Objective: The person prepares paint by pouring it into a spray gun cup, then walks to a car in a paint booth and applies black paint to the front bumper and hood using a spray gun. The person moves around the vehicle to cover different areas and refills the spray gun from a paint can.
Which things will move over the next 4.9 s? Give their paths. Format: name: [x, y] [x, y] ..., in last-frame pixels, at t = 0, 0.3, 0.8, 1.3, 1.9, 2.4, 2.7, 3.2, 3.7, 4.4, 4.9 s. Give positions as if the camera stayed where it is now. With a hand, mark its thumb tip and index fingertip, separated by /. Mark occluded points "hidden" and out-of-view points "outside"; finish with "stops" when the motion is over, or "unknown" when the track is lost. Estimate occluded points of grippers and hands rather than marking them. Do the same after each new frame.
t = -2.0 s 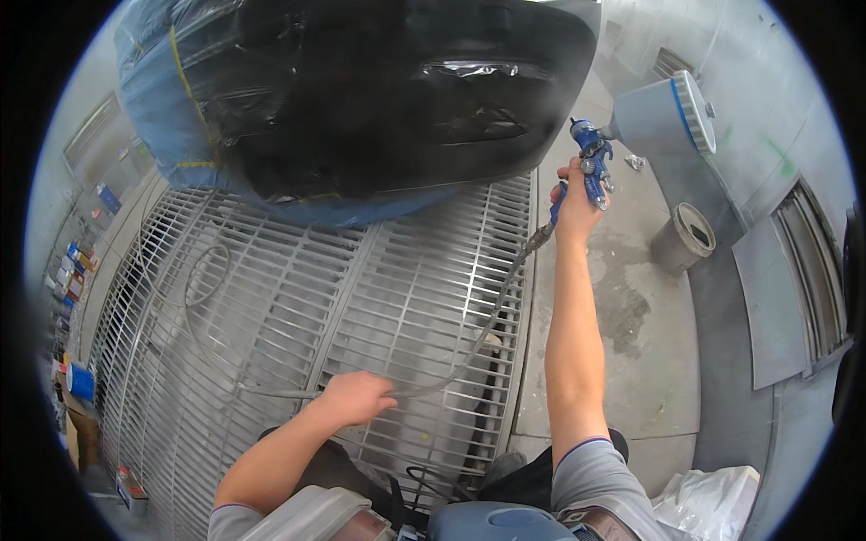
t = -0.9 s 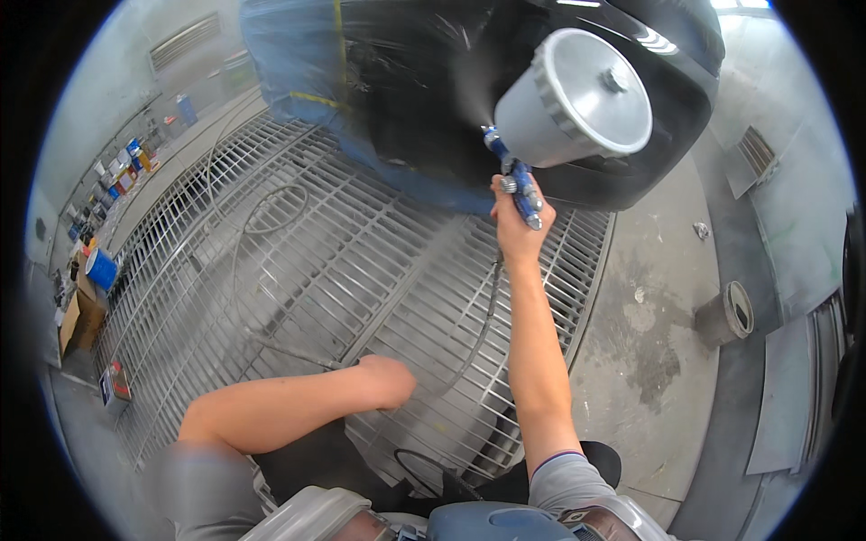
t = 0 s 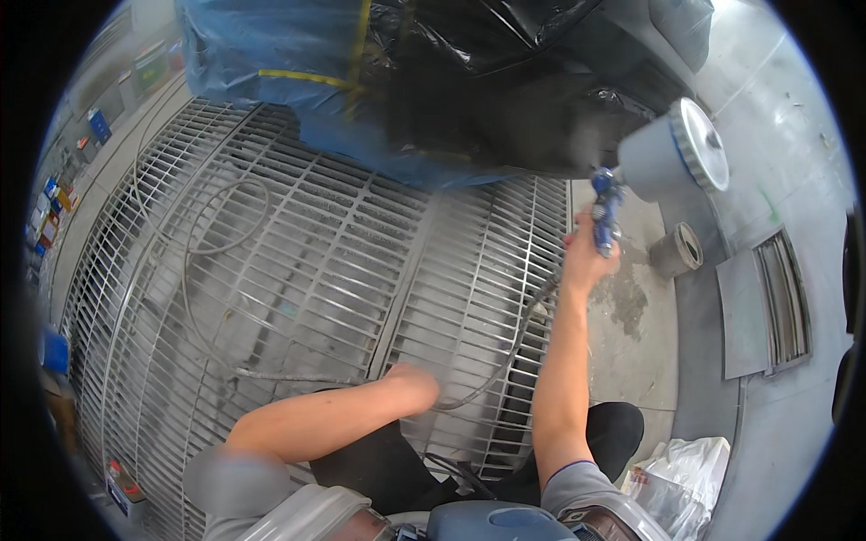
blue spray gun with gray paint cup: [608, 192] [456, 142] [564, 180] [581, 230] [439, 175] [509, 229] [537, 247] [434, 213] [597, 222] [562, 231] [633, 214]
long gray air hose: [448, 406] [435, 391] [436, 403] [431, 416] [330, 396] [317, 399] [321, 397] [336, 403] [458, 377] [480, 386] [549, 349]
left hand: [403, 407]/[410, 402] [393, 408]/[399, 402] [396, 404]/[399, 400] [389, 409]/[395, 399] [384, 406]/[385, 403] [391, 403]/[393, 397] [400, 400]/[400, 396] [400, 416]/[400, 415] [422, 413]/[424, 412] [533, 393]/[530, 387] [542, 363]/[536, 356]
right hand: [587, 209]/[578, 216] [436, 168]/[445, 159] [547, 198]/[544, 192] [563, 236]/[554, 244] [423, 196]/[427, 194] [492, 238]/[490, 233] [524, 249]/[517, 250] [419, 230]/[419, 229] [576, 232]/[571, 234] [551, 245]/[549, 252] [624, 219]/[618, 219]

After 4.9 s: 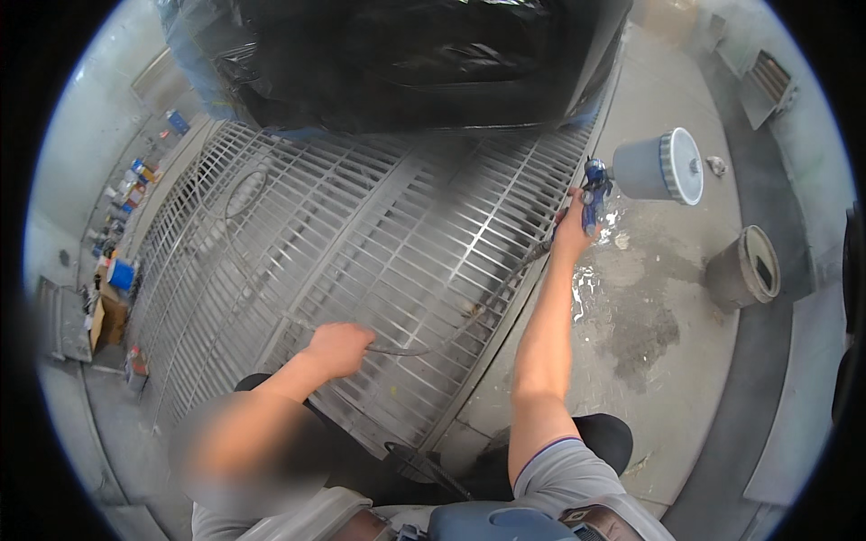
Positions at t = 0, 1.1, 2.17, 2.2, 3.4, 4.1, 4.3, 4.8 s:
blue spray gun with gray paint cup: [595, 181] [482, 176] [522, 132] [493, 132] [565, 125] [575, 98] [488, 64] hidden
long gray air hose: [388, 350] [426, 391] [443, 400] [443, 400] [416, 377] [402, 366] [425, 353] [449, 322]
left hand: [360, 359]/[364, 350] [375, 395]/[387, 395] [399, 391]/[410, 390] [400, 390]/[410, 389] [375, 381]/[370, 373] [364, 368]/[361, 368] [385, 357]/[388, 354] [419, 332]/[420, 319]
right hand: [575, 190]/[567, 191] [465, 197]/[477, 188] [510, 158]/[518, 162] [478, 159]/[489, 158] [535, 148]/[542, 135] [547, 104]/[543, 108] [457, 95]/[459, 89] unknown

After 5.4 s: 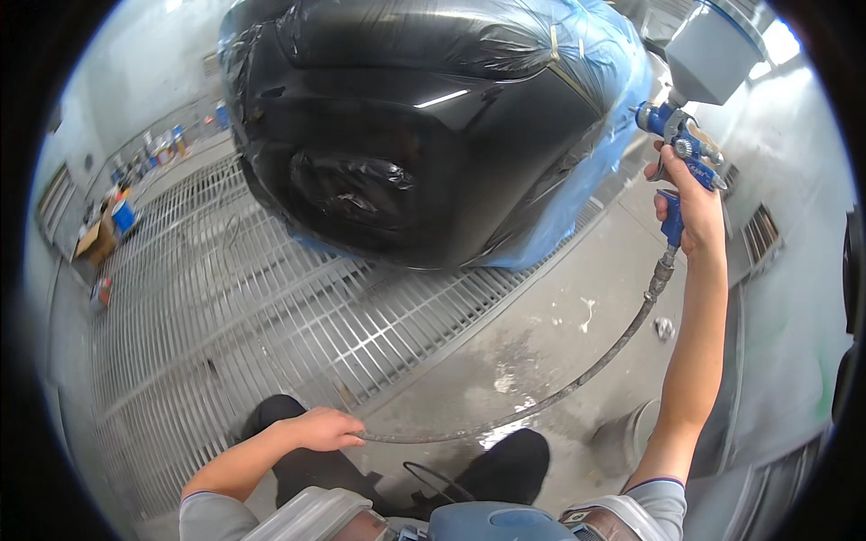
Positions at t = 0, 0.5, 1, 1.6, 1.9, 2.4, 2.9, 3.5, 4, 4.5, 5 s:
blue spray gun with gray paint cup: [675, 127] [678, 131] [635, 69] [625, 56] [659, 101] [667, 144] [660, 135] [597, 135] [660, 164] [633, 189] [547, 200]
long gray air hose: [382, 438] [496, 471] [486, 472] [491, 461] [512, 434] [513, 397] [515, 425] [504, 440] [509, 426] [503, 434] [495, 442]
left hand: [363, 443]/[358, 435] [478, 480]/[474, 470] [460, 477]/[469, 463] [471, 470]/[476, 457] [495, 445]/[498, 430] [503, 411]/[500, 397] [501, 434]/[500, 420] [491, 450]/[489, 436] [499, 438]/[494, 424] [491, 444]/[488, 431] [482, 451]/[480, 439]
right hand: [667, 142]/[660, 146] [676, 148]/[673, 157] [624, 92]/[635, 110] [624, 70]/[619, 79] [656, 111]/[649, 118] [659, 152]/[659, 160] [651, 150]/[653, 161] [588, 157]/[576, 155] [652, 174]/[651, 177] [623, 204]/[620, 211] [535, 230]/[535, 236]

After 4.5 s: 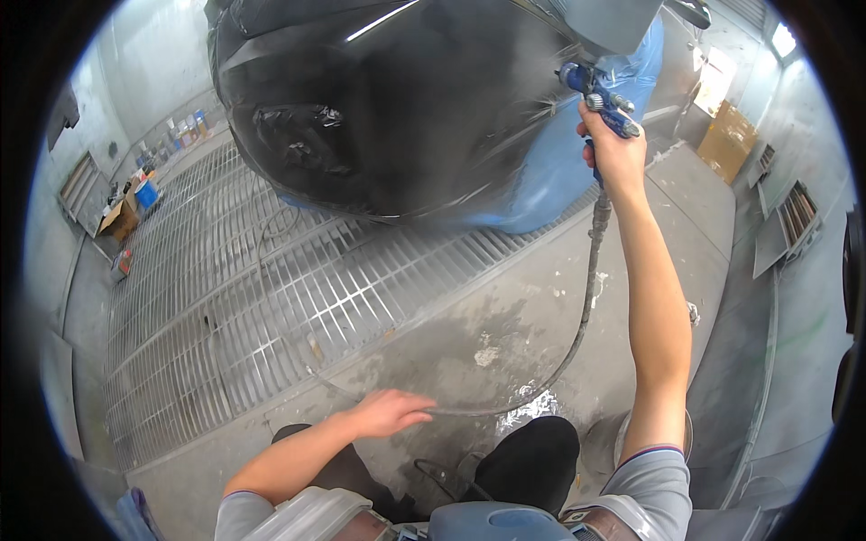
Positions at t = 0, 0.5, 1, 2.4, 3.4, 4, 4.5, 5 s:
blue spray gun with gray paint cup: [593, 87] [422, 82] [578, 110] [540, 159] [409, 198] [511, 209] [441, 230] [531, 226]
long gray air hose: [448, 411] [437, 419] [447, 422] [431, 432] [413, 440] [414, 434] [419, 436] [413, 419]
left hand: [428, 420]/[432, 405] [418, 427]/[423, 413] [424, 428]/[429, 415] [407, 438]/[407, 430] [378, 439]/[382, 438] [377, 434]/[382, 433] [393, 441]/[389, 433] [392, 427]/[389, 420]
right hand: [580, 105]/[583, 119] [410, 120]/[421, 132] [565, 128]/[567, 138] [527, 179]/[525, 194] [396, 225]/[405, 229] [497, 230]/[501, 240] [431, 254]/[433, 255] [518, 243]/[516, 256]

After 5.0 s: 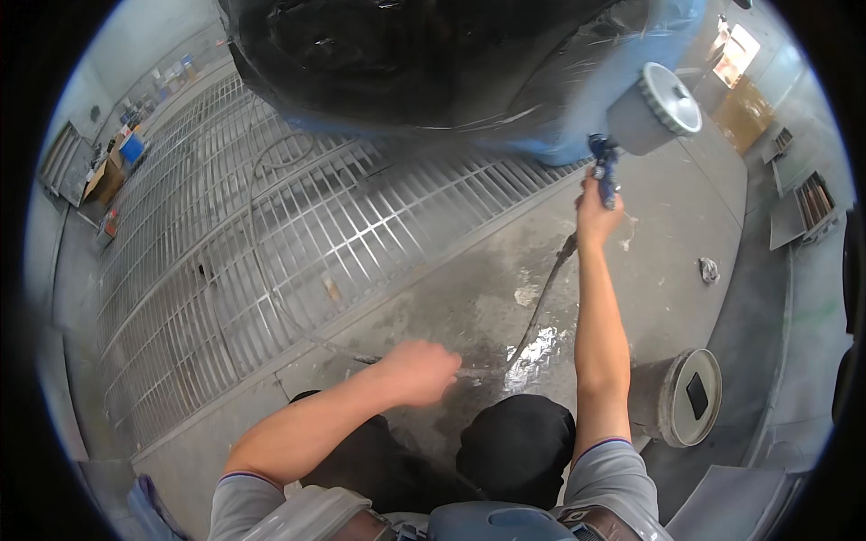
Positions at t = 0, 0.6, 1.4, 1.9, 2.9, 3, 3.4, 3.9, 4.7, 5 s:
blue spray gun with gray paint cup: [605, 153] [525, 167] [421, 210] [600, 157] [719, 207] [721, 215] [706, 168] [390, 230] [241, 239] [117, 165]
long gray air hose: [472, 372] [469, 375] [461, 368] [450, 353] [415, 346] [415, 341] [403, 352] [403, 391] [269, 363] [291, 362]
left hand: [449, 384]/[441, 375] [448, 384]/[437, 374] [443, 379]/[428, 372] [432, 367]/[420, 359] [395, 357]/[391, 352] [397, 350]/[392, 342] [383, 360]/[375, 349] [379, 398]/[372, 389] [253, 346]/[258, 342] [275, 350]/[277, 341]
right hand: [590, 170]/[585, 184] [510, 186]/[510, 191] [420, 226]/[421, 208] [582, 161]/[576, 165] [709, 206]/[703, 201] [711, 214]/[706, 209] [699, 181]/[689, 168] [416, 252]/[396, 234] [228, 260]/[239, 244] [125, 223]/[148, 191]

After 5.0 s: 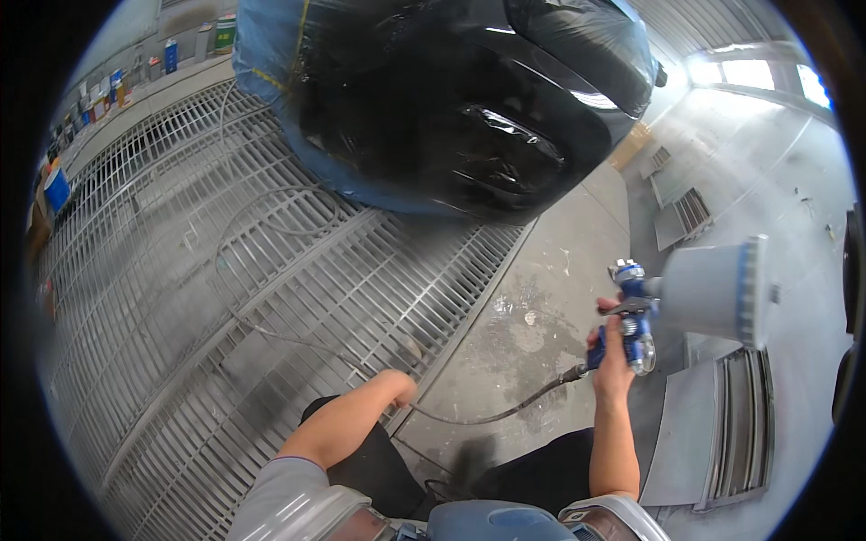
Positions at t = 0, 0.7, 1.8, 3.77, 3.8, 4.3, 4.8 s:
blue spray gun with gray paint cup: [633, 293] [687, 205] outside [722, 142] [720, 142] [667, 97] outside
long gray air hose: [424, 414] [334, 439] [202, 404] [462, 389] [459, 389] [376, 479] [296, 484]
left hand: [401, 411]/[394, 404] [307, 437]/[300, 420] [169, 376]/[178, 359] [435, 393]/[408, 386] [433, 391]/[407, 384] [341, 478]/[324, 462] [259, 485]/[244, 466]
right hand: [612, 317]/[611, 301] [689, 220]/[674, 214] outside [713, 148]/[710, 163] [713, 150]/[710, 164] [662, 106]/[663, 126] outside

